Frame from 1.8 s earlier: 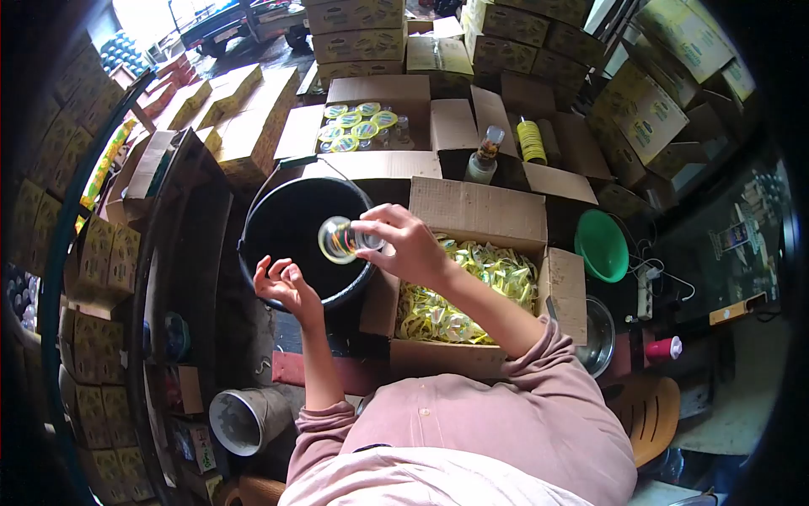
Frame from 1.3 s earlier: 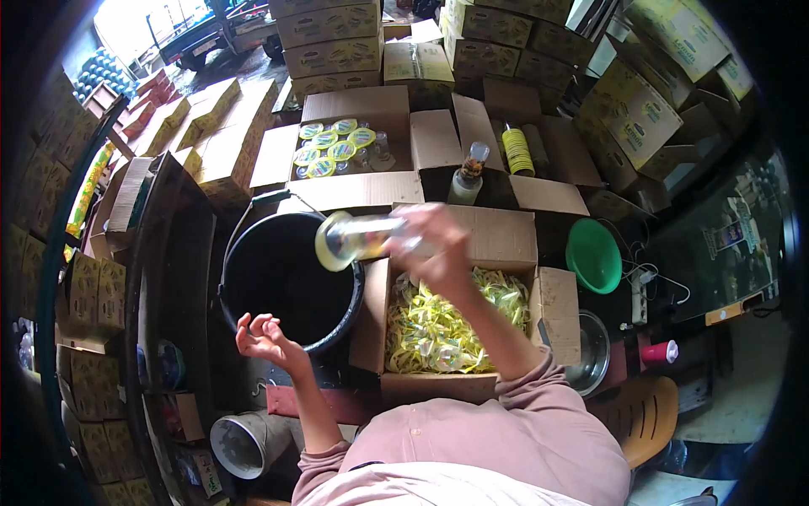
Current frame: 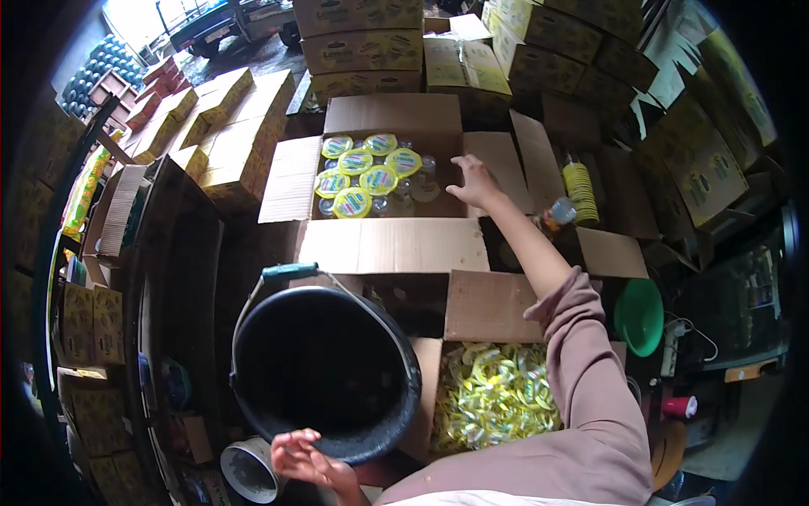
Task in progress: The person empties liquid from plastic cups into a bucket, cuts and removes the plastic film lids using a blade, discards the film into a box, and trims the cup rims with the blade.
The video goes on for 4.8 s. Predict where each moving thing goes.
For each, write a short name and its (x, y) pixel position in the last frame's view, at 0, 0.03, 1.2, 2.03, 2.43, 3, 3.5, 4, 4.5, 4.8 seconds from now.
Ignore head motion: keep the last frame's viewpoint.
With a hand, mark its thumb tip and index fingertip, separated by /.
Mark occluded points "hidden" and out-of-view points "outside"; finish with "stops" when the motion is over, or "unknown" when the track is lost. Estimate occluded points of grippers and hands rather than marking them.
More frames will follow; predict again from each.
lemon drink cup with yellow rim: hidden hidden (510, 300) outside outside (318, 420) (315, 431) (315, 428) (319, 425) (321, 425)
flat metal blade: hidden hidden hidden (591, 423) (589, 408) (599, 395) (343, 419) (318, 423) (326, 420) (348, 436)
yellow printed film lid: hidden hidden (466, 284) outside outside (320, 416) (315, 428) (315, 426) (321, 422) (321, 422)
left hand: (313, 450)/(278, 447) (313, 451)/(278, 448) (358, 485)/(329, 492) outside outside (349, 428)/(321, 406) (343, 438)/(313, 415) stops
right hand: (449, 189)/(454, 160) (443, 186)/(448, 158) (555, 326)/(560, 295) (588, 440)/(598, 434) (585, 422)/(593, 419) (597, 405)/(597, 404) (356, 460)/(346, 442) (331, 460)/(314, 446) (338, 459)/(322, 446) (376, 475)/(352, 461)

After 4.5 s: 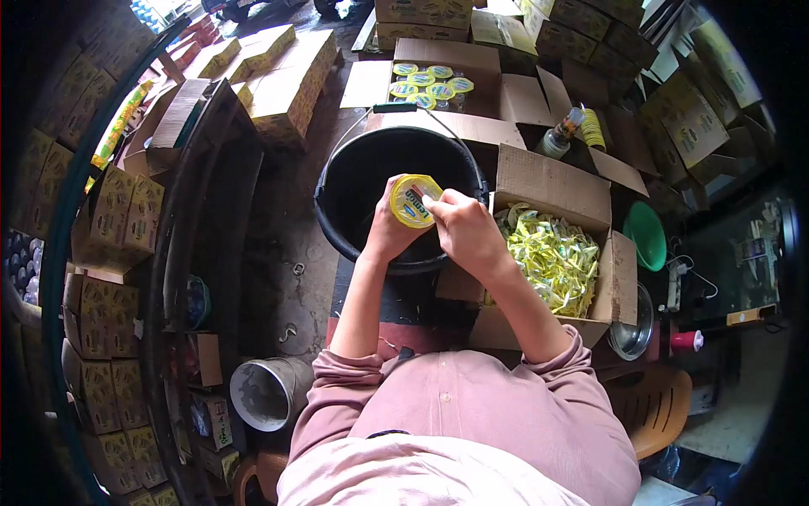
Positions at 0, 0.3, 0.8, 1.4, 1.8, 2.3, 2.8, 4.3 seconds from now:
lemon drink cup with yellow rim: (413, 204) (415, 203) (428, 215) (428, 214) (429, 214) (415, 218) (386, 217) (376, 232)
flat metal blade: (422, 195) (437, 216) (444, 204) (439, 209) (439, 209) (511, 225) (544, 270) (598, 343)
yellow printed film lid: (416, 200) (416, 199) (430, 213) (430, 213) (430, 212) (425, 216) (419, 221) (391, 237)
left hand: (435, 216)/(414, 181) (435, 216)/(416, 182) (442, 236)/(437, 198) (442, 235)/(436, 200) (443, 235)/(437, 200) (428, 231)/(419, 200) (404, 225)/(415, 201) (387, 251)/(370, 227)
right hand: (437, 215)/(425, 201) (468, 239)/(448, 221) (470, 206)/(448, 204) (462, 212)/(439, 209) (460, 214)/(444, 213) (525, 238)/(517, 222) (552, 286)/(553, 268) (595, 358)/(605, 345)

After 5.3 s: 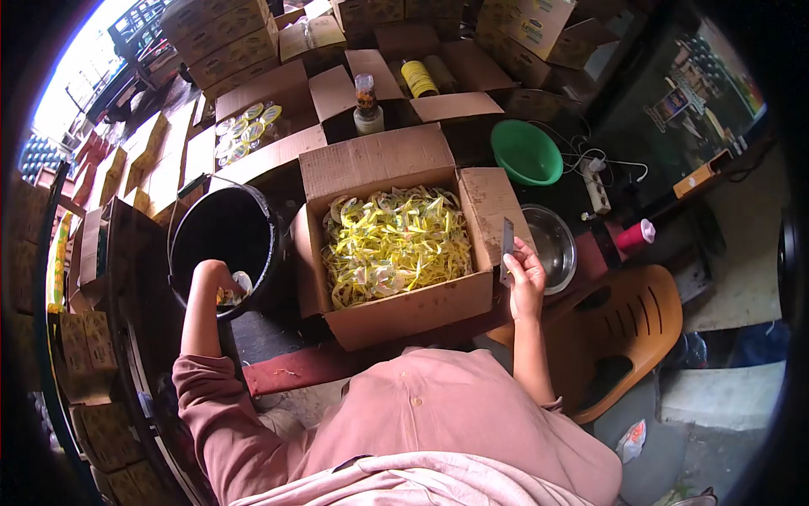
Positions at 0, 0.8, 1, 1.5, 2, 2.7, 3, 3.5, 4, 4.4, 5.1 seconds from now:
lemon drink cup with yellow rim: (231, 290) (257, 230) (342, 227) (376, 238) (376, 241) (379, 256) (379, 257) (380, 251) (369, 242) (380, 246) (385, 262)
flat metal blade: (508, 245) (452, 217) (417, 207) (382, 215) (384, 220) (387, 234) (401, 223) (398, 212) (386, 221) (394, 211) (389, 228)
yellow printed film lid: (241, 283) (259, 206) (345, 215) (382, 235) (383, 238) (386, 240) (386, 241) (387, 233) (371, 239) (381, 242) (382, 250)
left hand: (241, 297)/(221, 288) (255, 223)/(250, 209) (365, 247)/(338, 204) (382, 268)/(354, 213) (390, 271)/(358, 214) (399, 277)/(398, 240) (397, 284)/(402, 241) (390, 273)/(381, 219) (391, 266)/(365, 213) (395, 274)/(384, 224) (399, 285)/(404, 248)
right hand: (506, 255)/(512, 238) (454, 234)/(460, 210) (429, 217)/(428, 195) (416, 217)/(402, 204) (415, 225)/(401, 212) (414, 230)/(392, 209) (412, 227)/(396, 205) (414, 211)/(393, 191) (410, 211)/(385, 190) (413, 212)/(388, 192) (405, 226)/(383, 200)

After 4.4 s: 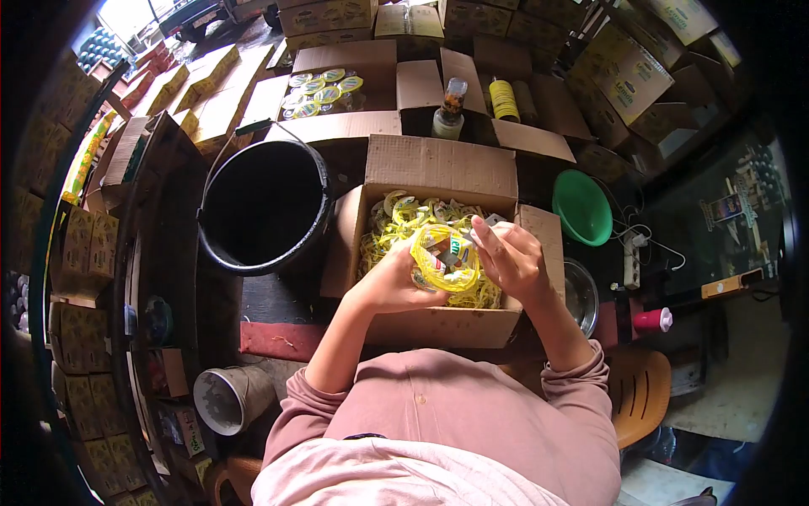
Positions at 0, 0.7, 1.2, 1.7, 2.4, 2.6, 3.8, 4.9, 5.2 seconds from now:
lemon drink cup with yellow rim: (441, 262) (442, 280) (448, 251) (449, 281) (431, 252) (423, 250) (440, 269) (429, 310) (425, 297)
flat metal blade: (470, 234) (460, 249) (465, 238) (459, 255) (490, 223) (489, 224) (459, 256) (462, 242) (456, 240)
yellow printed film lid: (444, 258) (444, 267) (449, 245) (452, 265) (487, 223) (454, 198) hidden hidden hidden
left hand: (447, 294)/(451, 241) (449, 307)/(464, 272) (446, 282)/(430, 220) (458, 316)/(471, 273) (427, 271)/(446, 230) (423, 263)/(438, 226) (440, 299)/(441, 238) (398, 288)/(468, 319) (390, 267)/(465, 305)
right hand: (484, 240)/(475, 215) (473, 252)/(468, 222) (491, 235)/(481, 206) (478, 252)/(473, 227) (504, 217)/(495, 183) (501, 231)/(490, 204) (480, 264)/(470, 248) (462, 262)/(458, 242) (469, 247)/(467, 242)

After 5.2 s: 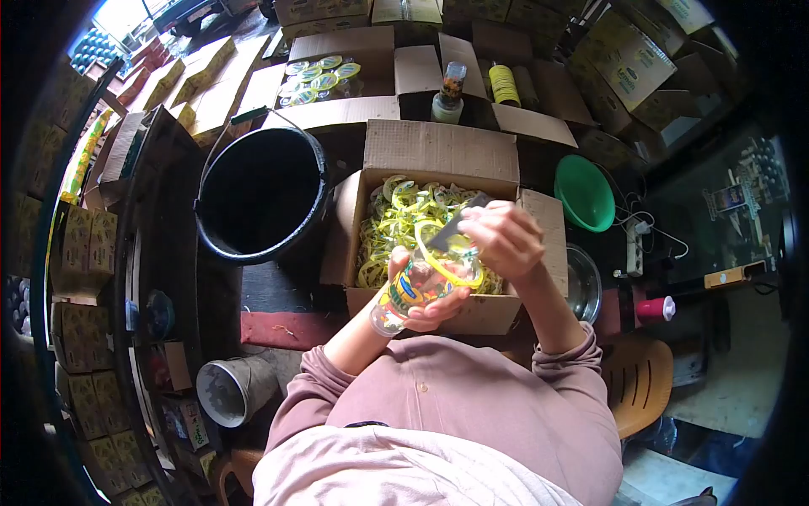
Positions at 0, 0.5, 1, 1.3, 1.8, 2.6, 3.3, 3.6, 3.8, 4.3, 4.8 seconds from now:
lemon drink cup with yellow rim: (425, 281) (415, 245) (421, 231) (417, 227) (414, 218) (405, 208) (395, 200) (393, 192) (402, 196) (406, 208) (417, 221)
flat metal blade: (456, 223) (513, 230) (439, 232) (428, 225) (430, 228) (433, 232) (449, 227) (501, 202) (505, 202) (486, 217) (471, 224)
left hand: (388, 251)/(466, 290) (416, 283)/(435, 226) (431, 248)/(406, 172) (446, 244)/(381, 177) (440, 229)/(366, 195) (420, 215)/(380, 182) (403, 208)/(379, 167) (416, 209)/(396, 174) (428, 217)/(402, 174) (437, 233)/(406, 183) (452, 248)/(411, 192)
right hand: (470, 229)/(467, 224) (525, 242)/(510, 206) (472, 254)/(469, 238) (434, 232)/(437, 224) (427, 238)/(432, 242) (463, 244)/(464, 252) (477, 242)/(476, 243) (520, 218)/(527, 212) (509, 223)/(517, 205) (483, 231)/(493, 212) (468, 234)/(477, 225)

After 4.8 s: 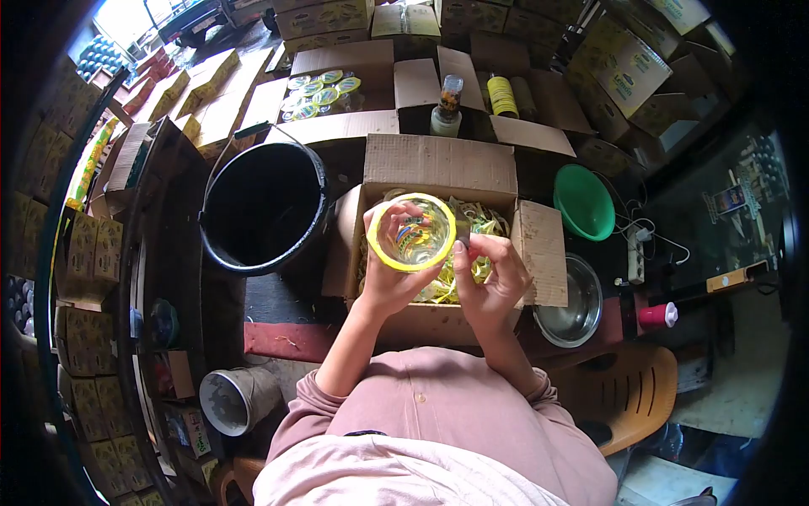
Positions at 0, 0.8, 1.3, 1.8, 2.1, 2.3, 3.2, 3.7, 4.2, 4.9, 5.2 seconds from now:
lemon drink cup with yellow rim: (411, 234) (440, 254) (487, 264) (461, 247) (465, 254) (463, 249) (469, 247) (467, 245) (467, 250) (465, 242) (470, 252)
flat metal blade: (463, 237) (486, 230) (527, 225) (509, 243) (508, 225) (510, 232) (516, 233) (518, 225) (507, 216) stops
left hand: (446, 260)/(405, 206) (467, 283)/(431, 222) (502, 293)/(486, 228) (491, 276)/(466, 221) (487, 286)/(466, 227) (486, 281)/(465, 221) (489, 281)/(472, 223) (485, 278)/(466, 219) (481, 284)/(461, 224) (480, 277)/(467, 216) (480, 286)/(474, 223)
right hand: (460, 246)/(468, 237) (484, 254)/(493, 242) (524, 252)/(533, 241) (505, 261)/(516, 253) (504, 254)/(514, 246) (505, 256)/(514, 248) (509, 259)/(518, 254) (510, 252)/(521, 246) (501, 247)/(511, 238) stops

